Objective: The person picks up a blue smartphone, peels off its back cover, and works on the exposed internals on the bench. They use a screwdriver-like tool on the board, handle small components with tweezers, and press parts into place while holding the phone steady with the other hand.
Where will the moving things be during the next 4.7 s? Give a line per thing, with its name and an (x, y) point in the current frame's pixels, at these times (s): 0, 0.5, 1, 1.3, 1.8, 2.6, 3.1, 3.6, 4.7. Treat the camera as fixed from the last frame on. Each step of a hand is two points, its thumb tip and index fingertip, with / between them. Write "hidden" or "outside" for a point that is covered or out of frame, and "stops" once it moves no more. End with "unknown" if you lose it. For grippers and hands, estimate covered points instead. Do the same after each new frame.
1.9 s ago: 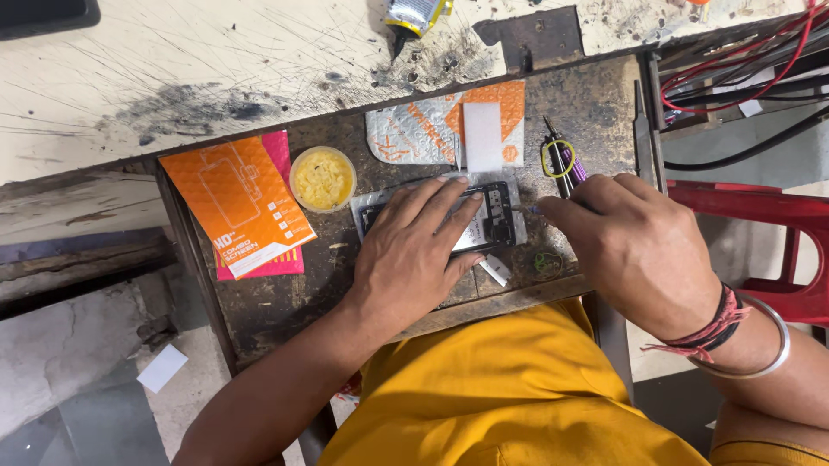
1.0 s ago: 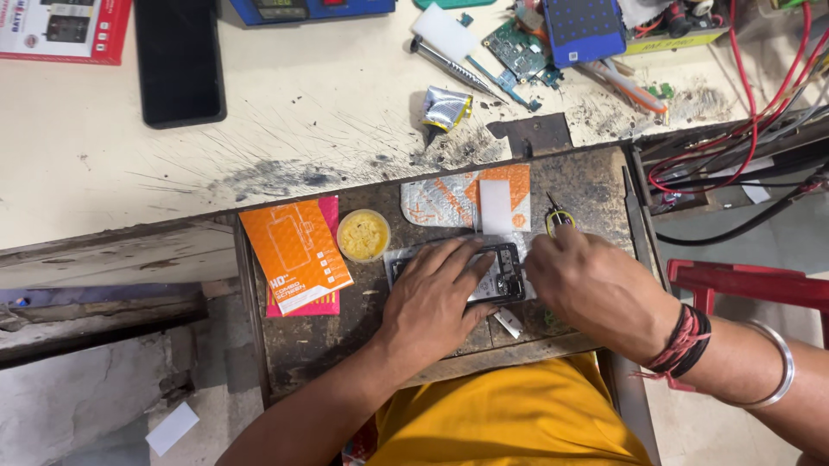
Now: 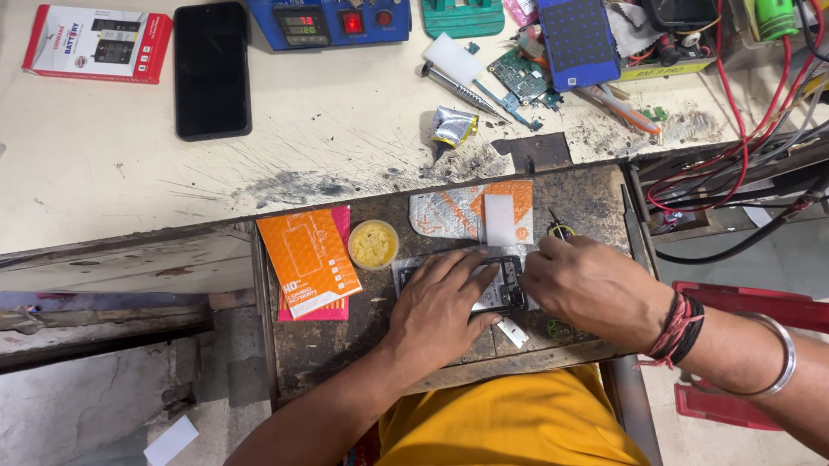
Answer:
blue-handled pry tool: hidden (531, 276) (532, 276) (533, 278) (534, 279) (537, 280) (543, 292) (554, 311) (538, 310)
left hand: (497, 322)/(489, 265) (497, 321)/(490, 265) (500, 324)/(493, 267) (500, 326)/(493, 267) (500, 326)/(493, 268) (501, 320)/(496, 275) (488, 299)/(487, 294) stops
right hand: (554, 296)/(547, 288) (550, 292)/(553, 275) (559, 290)/(544, 272) (568, 293)/(556, 282) (562, 289)/(553, 281) (587, 294)/(546, 276) (567, 303)/(555, 288) (595, 321)/(565, 309) (578, 336)/(548, 311)

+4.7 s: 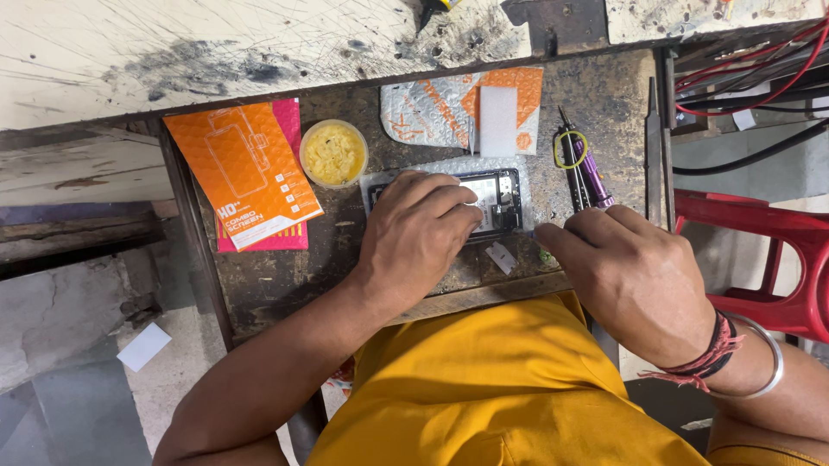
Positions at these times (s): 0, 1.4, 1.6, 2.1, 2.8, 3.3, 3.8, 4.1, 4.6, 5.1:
blue-handled pry tool: (531, 232) hidden hidden hidden hidden hidden hidden hidden (536, 226) (528, 210)
left hand: (469, 223)/(472, 217) (462, 215)/(466, 204) (463, 215)/(470, 204) (461, 212)/(465, 203) (461, 214)/(465, 203) (461, 213)/(464, 202) (457, 222)/(467, 209) (460, 223)/(467, 213) (489, 225)/(486, 214) (470, 210)/(479, 200)
right hand: (573, 260)/(543, 234) (533, 262)/(538, 251) (538, 250)/(550, 241) (537, 247)/(541, 232) (537, 250)/(538, 239) (538, 247)/(535, 229) (561, 252)/(545, 238) (567, 254)/(548, 240) (572, 238)/(550, 218) (545, 219)/(543, 203)

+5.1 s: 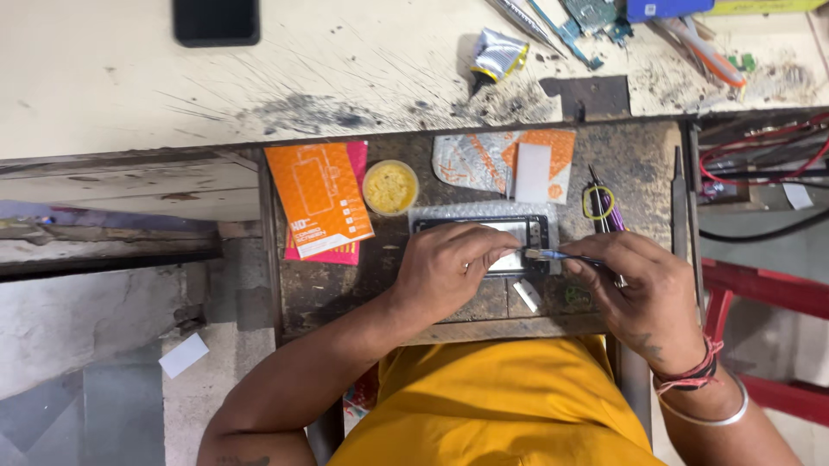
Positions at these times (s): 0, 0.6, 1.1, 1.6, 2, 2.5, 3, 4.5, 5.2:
blue-handled pry tool: (557, 255) (572, 236) (569, 236) (580, 270) (581, 285) (585, 274) (603, 263) hidden hidden
left hand: (503, 250)/(512, 241) (328, 47)/(330, 32) (312, 39)/(321, 16) (482, 282)/(488, 225) (478, 292)/(486, 224) stops
right hand: (572, 264)/(571, 249) (584, 244)/(589, 231) (582, 244)/(587, 230) (613, 288)/(598, 265) (622, 306)/(592, 277) (616, 294)/(596, 267) (614, 274)/(608, 251) (568, 284)/(581, 275) (565, 285)/(563, 271)

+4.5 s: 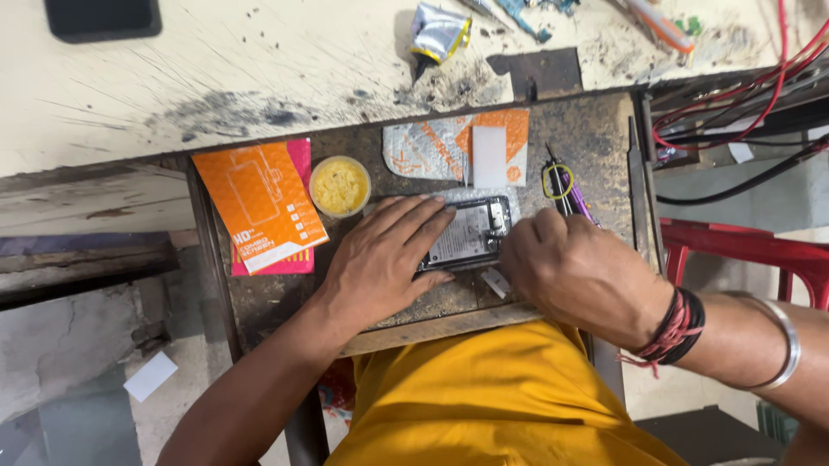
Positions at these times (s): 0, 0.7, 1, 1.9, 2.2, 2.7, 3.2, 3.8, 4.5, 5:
blue-handled pry tool: hidden hidden hidden hidden hidden (502, 239) (489, 251) (527, 238) (561, 223) (553, 186)
left hand: (445, 280)/(447, 212) (445, 276)/(444, 207) (446, 276)/(444, 208) (448, 281)/(446, 211) (448, 280)/(447, 213) (448, 283)/(447, 213) (454, 263)/(454, 240) (357, 159)/(352, 156) (234, 50)/(224, 15) (432, 284)/(430, 203)
right hand: (533, 267)/(545, 257) (530, 268)/(528, 254) (530, 263)/(529, 246) (546, 249)/(523, 240) (559, 252)/(541, 242) (569, 267)/(526, 242) (526, 253)/(520, 234) (537, 226)/(537, 213) (553, 212)/(558, 199) (546, 191)/(550, 177)

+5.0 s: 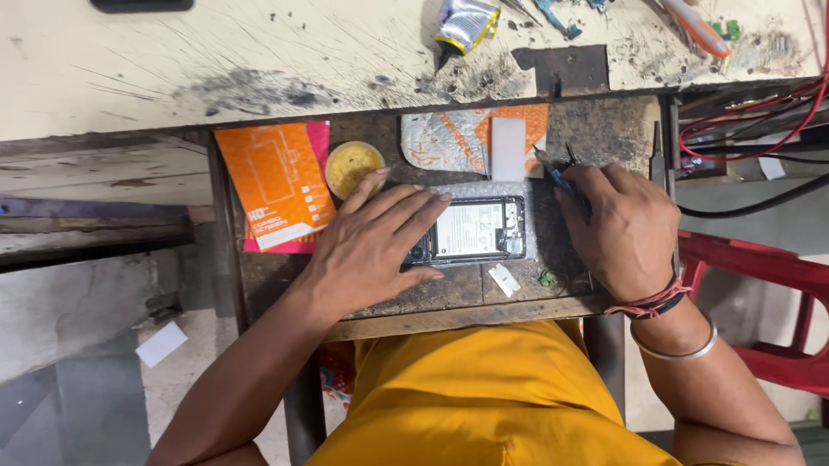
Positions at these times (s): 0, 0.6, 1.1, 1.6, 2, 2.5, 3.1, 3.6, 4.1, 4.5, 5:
blue-handled pry tool: (567, 185) hidden hidden (540, 168) (540, 168) (540, 168) (557, 179) (598, 182) (506, 236) (410, 232) (379, 237)
opened smartphone with exposed battery: (456, 230) (457, 233) (457, 235) (458, 236) (458, 235) (459, 235) (460, 231) (465, 228) (482, 219) stops
small black speaker module: (513, 225) (513, 225) (514, 236) (531, 249) (541, 264) (568, 216) (600, 160) stops
left hand: (439, 277)/(443, 195) (435, 277)/(438, 188) (434, 278)/(438, 188) (436, 278)/(438, 188) (437, 274)/(437, 189) (436, 275)/(439, 192) (442, 275)/(441, 190) (450, 272)/(448, 189) (456, 250)/(447, 181) (428, 232)/(432, 205) (425, 232)/(431, 206)
right hand: (561, 192)/(567, 178) (546, 212)/(505, 209) (521, 212)/(479, 210) (551, 230)/(527, 221) (591, 264)/(572, 251) (637, 177)/(643, 178) (566, 196)/(580, 185) (605, 204)/(617, 181) (567, 244)/(558, 224) (537, 250)/(496, 225) (513, 266)/(479, 235)

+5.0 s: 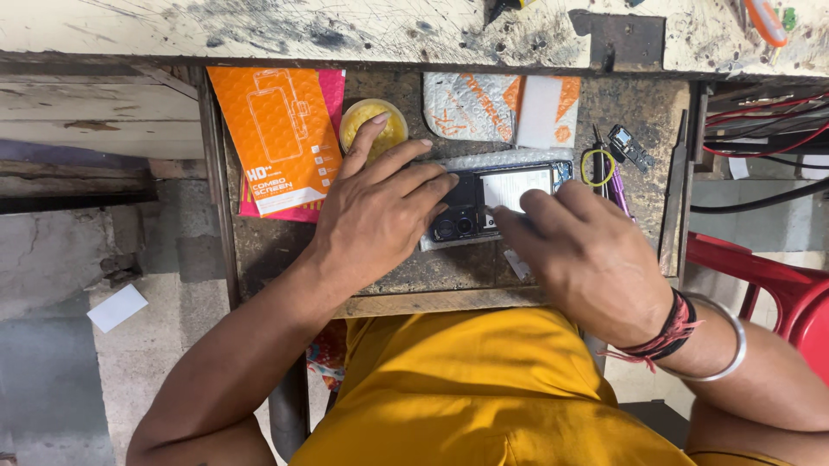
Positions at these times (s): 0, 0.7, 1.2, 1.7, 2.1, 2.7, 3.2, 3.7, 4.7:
blue-handled pry tool: (495, 214) hidden hidden hidden hidden hidden hidden hidden (506, 194)
left hand: (438, 207)/(448, 179) (437, 207)/(448, 179) (433, 203)/(445, 177) (430, 203)/(443, 178) (432, 201)/(444, 180) (429, 204)/(443, 183) (431, 203)/(446, 183) (441, 213)/(454, 191) (428, 210)/(445, 203)
right hand: (536, 250)/(503, 215) (529, 227)/(526, 219) (508, 238)/(510, 222) (506, 233)/(504, 217) (508, 242)/(501, 228) (511, 232)/(510, 214) (509, 239)/(512, 222) (526, 234)/(519, 218) (541, 190)/(520, 179)

